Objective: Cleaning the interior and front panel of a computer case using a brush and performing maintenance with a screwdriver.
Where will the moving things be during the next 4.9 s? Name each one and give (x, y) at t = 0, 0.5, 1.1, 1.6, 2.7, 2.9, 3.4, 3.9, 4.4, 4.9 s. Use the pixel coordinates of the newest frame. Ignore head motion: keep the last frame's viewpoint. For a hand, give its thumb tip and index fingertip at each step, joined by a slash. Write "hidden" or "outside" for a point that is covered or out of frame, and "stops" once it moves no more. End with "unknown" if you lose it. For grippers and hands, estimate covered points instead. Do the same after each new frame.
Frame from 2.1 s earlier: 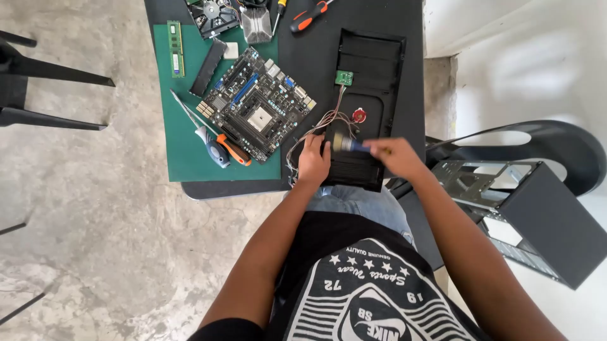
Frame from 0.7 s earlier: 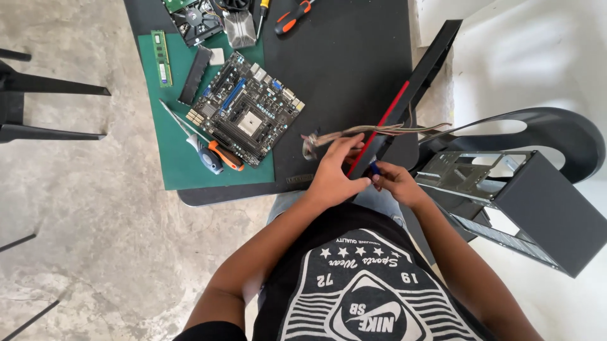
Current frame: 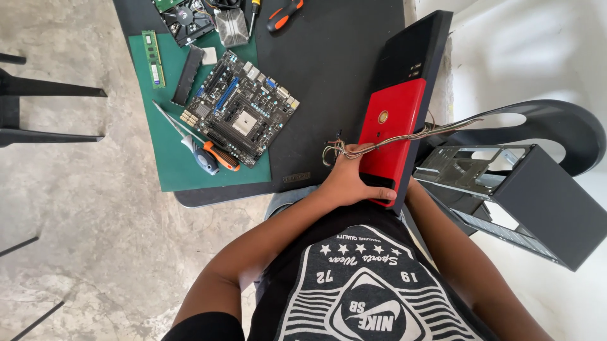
black and red computer front panel with wires: (400, 109) (354, 101) (400, 119) (328, 108) (447, 104) (452, 99) (444, 88) (457, 103) (461, 102) (423, 83)
blue-handled paintbrush: (359, 157) (349, 150) (476, 223) (442, 213) (516, 168) (523, 152) (415, 159) (384, 175) (351, 193) (382, 151)
small green circuit board: hidden (338, 54) (371, 12) hidden (419, 25) (432, 13) (420, 19) (432, 41) (415, 47) (389, 46)
left hand: (398, 198)/(374, 144) (332, 159)/(342, 131) (312, 189)/(345, 160) (309, 176)/(350, 126) (338, 142)/(339, 122) (340, 158)/(343, 115) (352, 177)/(356, 125) (357, 188)/(365, 150) (371, 191)/(363, 138) (333, 164)/(335, 124)
right hand: (368, 147)/(360, 156) (367, 150)/(363, 149) (505, 235)/(501, 205) (490, 238)/(448, 181) (430, 192)/(442, 156) (445, 187)/(456, 150) (393, 183)/(387, 168) (374, 187)/(376, 196) (361, 207)/(373, 153) (394, 177)/(393, 163)

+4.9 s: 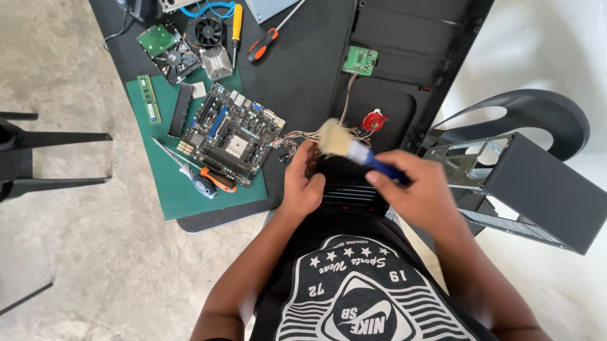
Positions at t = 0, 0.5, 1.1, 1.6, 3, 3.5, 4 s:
black and red computer front panel with wires: (398, 90) (352, 113) (356, 126) stops
blue-handled paintbrush: (365, 156) (373, 142) (386, 156) (351, 145) (308, 81) stops
long screwdriver with black and orange handle: (267, 42) (267, 42) (267, 42) (267, 42) hidden (496, 104) (529, 110)
small green circuit board: (360, 61) (328, 87) (335, 103) stops
left hand: (321, 173)/(317, 136) (317, 173)/(308, 141) (333, 177)/(320, 150) (327, 186)/(323, 171) (316, 166)/(320, 182) (366, 166)/(357, 169) (374, 129)/(401, 122)
right hand: (374, 177)/(372, 164) (386, 157)/(391, 161) (387, 169)/(390, 181) (356, 159)/(362, 175) unknown

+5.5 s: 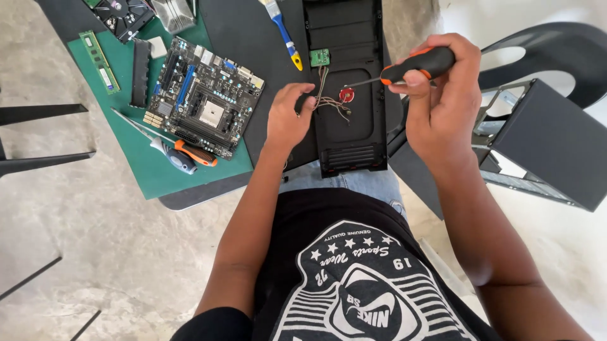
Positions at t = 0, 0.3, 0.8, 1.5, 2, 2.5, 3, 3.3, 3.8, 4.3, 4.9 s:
black and red computer front panel with wires: (346, 85) (346, 85) (346, 85) (347, 90) (349, 92) (375, 95) (391, 89) (402, 75) (406, 74) (392, 84) (358, 86)
long screwdriver with black and orange handle: (406, 70) (393, 71) (431, 64) (519, 119) (422, 135) (459, 161) (465, 157) (456, 139) (447, 136) (457, 138) (414, 136)
small green circuit board: (320, 58) (320, 58) (320, 58) (320, 58) (325, 48) (349, 8) outside outside (383, 2) (359, 9) (319, 44)
left hand: (310, 97)/(312, 87) (326, 104)/(328, 91) (326, 106)/(351, 96) (325, 130)/(310, 123) (309, 122)/(306, 114) (322, 117)/(326, 95) (320, 121)/(318, 94) (330, 127)/(318, 99) (337, 134)/(328, 108) (335, 121)/(317, 88) (349, 102)/(351, 86)
right hand: (415, 69)/(430, 43) (420, 68)/(436, 43) (439, 72)/(455, 49) (571, 90)/(550, 85) (399, 132)/(400, 126) (408, 157)/(395, 127) (427, 152)/(425, 150) (423, 130)/(434, 147) (417, 126)/(429, 140) (423, 132)/(431, 139) (388, 133)/(394, 143)

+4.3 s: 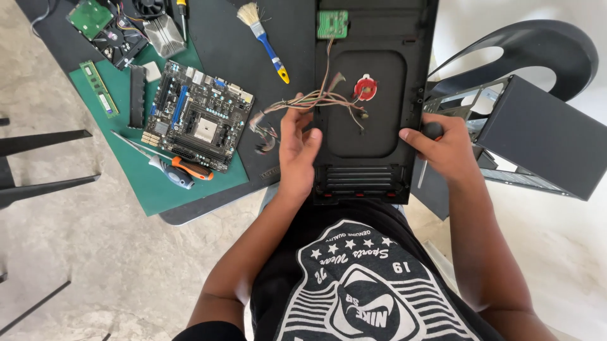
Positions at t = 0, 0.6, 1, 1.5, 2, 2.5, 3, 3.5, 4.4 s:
black and red computer front panel with wires: (370, 90) (339, 94) (315, 91) stops
long screwdriver with black and orange handle: (431, 135) (392, 138) (364, 128) (371, 132) (408, 132) (359, 28) (319, 19) (317, 18) (295, 26)
small green circuit board: (332, 24) (299, 58) (287, 72) (285, 65) stops
left hand: (317, 128)/(299, 98) (326, 109)/(326, 94) (358, 90)/(351, 88) (335, 106)/(350, 101) (259, 109)/(267, 103) (270, 86)/(295, 60) (277, 89)/(295, 62) (279, 85)/(296, 62) (292, 73)/(295, 54)
right hand: (406, 133)/(415, 140) (375, 137)/(381, 146) (350, 133)/(365, 139) (354, 133)/(362, 128) (395, 138)/(407, 128) (352, 15)/(364, 15) (297, 21)/(323, 11) (294, 19)/(312, 24) (283, 35)/(297, 21)

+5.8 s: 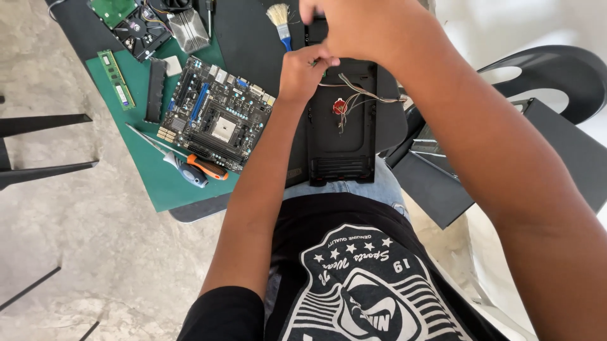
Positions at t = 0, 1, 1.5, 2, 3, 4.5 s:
long screwdriver with black and orange handle: hidden (338, 20) (354, 6) hidden hidden hidden
left hand: (334, 57)/(321, 66) (322, 64)/(325, 66) (321, 59)/(321, 63) (276, 83)/(279, 77) (303, 63)/(307, 61) (307, 46)/(298, 49)
right hand: (332, 44)/(334, 34) (366, 30)/(340, 30) (369, 19)/(350, 13) unknown

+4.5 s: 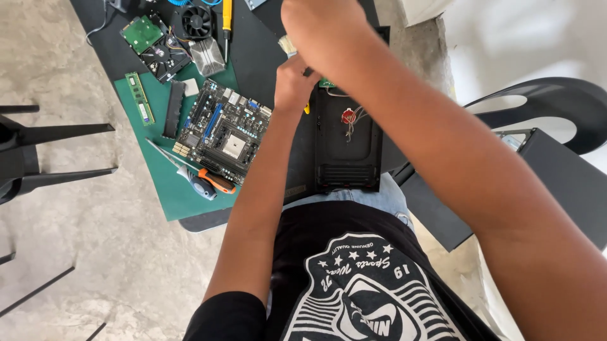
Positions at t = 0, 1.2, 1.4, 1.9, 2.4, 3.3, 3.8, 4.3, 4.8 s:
long screwdriver with black and orange handle: hidden hidden hidden (328, 33) (406, 63) (255, 207) (259, 229) (272, 221) (262, 210)
small green circuit board: (326, 83) (326, 83) (326, 83) (326, 83) (326, 83) (326, 77) (332, 80) (357, 106) hidden
left hand: (314, 70)/(306, 74) (321, 67)/(302, 74) (329, 73)/(306, 69) (317, 81)/(314, 81) (288, 99)/(292, 95) (225, 164)/(229, 185) (230, 188)/(232, 208) (244, 181)/(250, 199) (241, 159)/(254, 182)
right hand: (328, 41)/(313, 43) (321, 43)/(306, 26) (303, 33)/(312, 23) (323, 35)/(341, 19) (419, 64)/(430, 59) (334, 89)/(323, 67) (335, 92)/(327, 69) (349, 114)/(351, 109) (361, 161)/(362, 164)

